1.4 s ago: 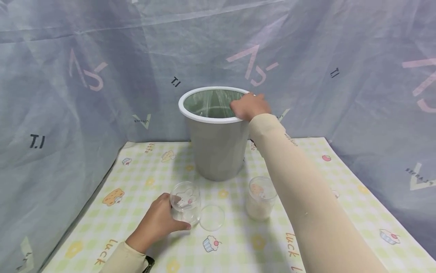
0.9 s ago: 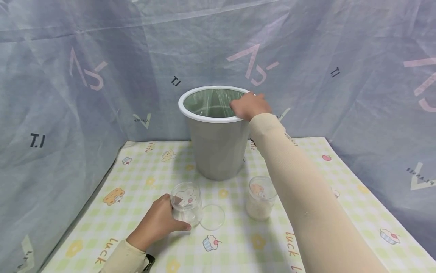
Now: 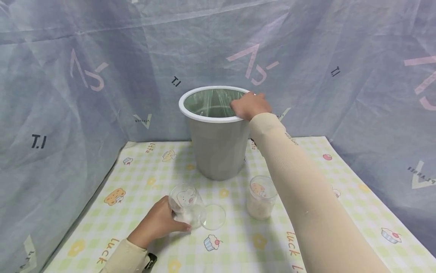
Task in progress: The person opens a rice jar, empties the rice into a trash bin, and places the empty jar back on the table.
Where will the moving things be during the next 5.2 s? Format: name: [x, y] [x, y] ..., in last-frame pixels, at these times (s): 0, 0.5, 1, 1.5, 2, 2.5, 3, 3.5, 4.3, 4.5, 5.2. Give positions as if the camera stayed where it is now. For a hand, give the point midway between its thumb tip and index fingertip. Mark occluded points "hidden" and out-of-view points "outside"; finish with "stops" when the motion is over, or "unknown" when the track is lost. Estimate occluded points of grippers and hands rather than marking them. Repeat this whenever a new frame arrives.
left hand: [187, 213] [185, 218] [181, 244] [203, 246] [229, 222] [239, 205] [246, 190] [248, 180] [247, 181] [245, 179] [248, 183]
right hand: [244, 99] [244, 98] [245, 98] [245, 98] [244, 98] [245, 91] [248, 93] [258, 104] [261, 147] [262, 150] [252, 173]

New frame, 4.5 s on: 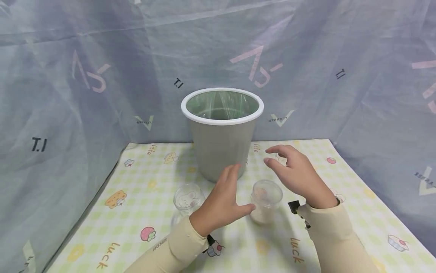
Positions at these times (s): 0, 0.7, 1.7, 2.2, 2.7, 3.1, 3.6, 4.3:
clear jar of rice: [265, 202] [265, 202] [265, 202] [264, 205] [258, 199] [253, 194] [251, 190] [250, 186]
clear rice jar lid: [267, 192] [267, 192] [267, 192] [265, 192] [262, 185] [258, 181] [256, 177] [256, 173]
right hand: [266, 155] [255, 178] [255, 198] [258, 197] [253, 190] [248, 182] [244, 179] [245, 173]

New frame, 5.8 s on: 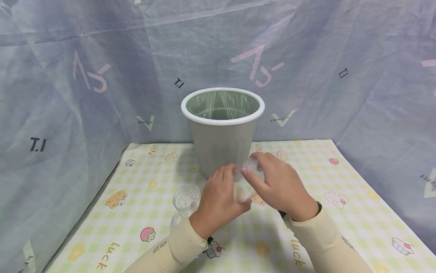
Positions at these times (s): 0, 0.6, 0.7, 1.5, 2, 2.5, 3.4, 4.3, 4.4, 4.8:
left hand: [244, 185] [247, 188] [247, 189] [247, 191] [247, 194] [249, 197] [247, 192] [250, 195] [250, 196] [249, 192]

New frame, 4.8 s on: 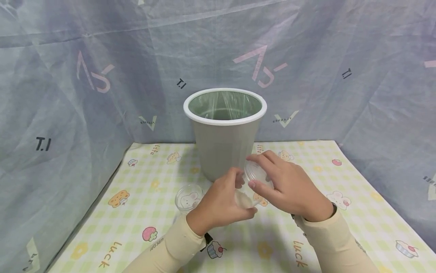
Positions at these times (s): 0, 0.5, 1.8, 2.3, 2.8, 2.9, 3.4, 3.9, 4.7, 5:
clear jar of rice: [251, 189] [250, 187] [254, 195] [254, 197] [255, 198] [256, 197] [254, 194] stops
clear rice jar lid: [259, 173] [259, 173] [262, 179] [263, 182] [264, 183] [265, 183] [263, 179] [262, 178] [264, 181] [265, 181]
left hand: [251, 193] [246, 189] [256, 203] [258, 206] [258, 206] [259, 205] [257, 202] stops
right hand: [249, 171] [247, 170] [252, 178] [252, 180] [253, 182] [254, 181] [250, 176] [253, 175] [252, 178] [253, 179]

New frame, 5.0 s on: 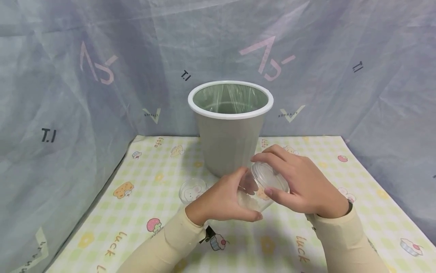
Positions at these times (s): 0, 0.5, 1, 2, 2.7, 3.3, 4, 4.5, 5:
clear jar of rice: [258, 190] [258, 189] [257, 187] [256, 184] [256, 183] [256, 182] [254, 181] [253, 180] [251, 178]
clear rice jar lid: [270, 177] [272, 176] [271, 174] [295, 186] [290, 210] [288, 217] [287, 222] stops
left hand: [259, 199] [259, 199] [257, 197] [255, 194] [255, 192] [254, 191] [253, 189] [252, 188] [251, 185]
right hand: [258, 175] [259, 176] [268, 173] [284, 184] [281, 206] [280, 215] [279, 224] [279, 224] [273, 192]

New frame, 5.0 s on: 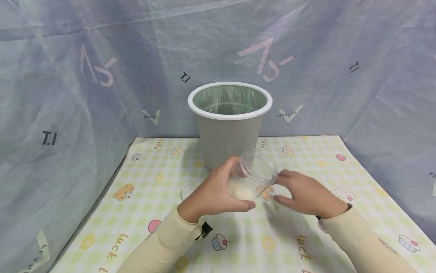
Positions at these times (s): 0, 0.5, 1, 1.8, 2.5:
right hand: [273, 191] [272, 146] [271, 102] [250, 98] [253, 95]

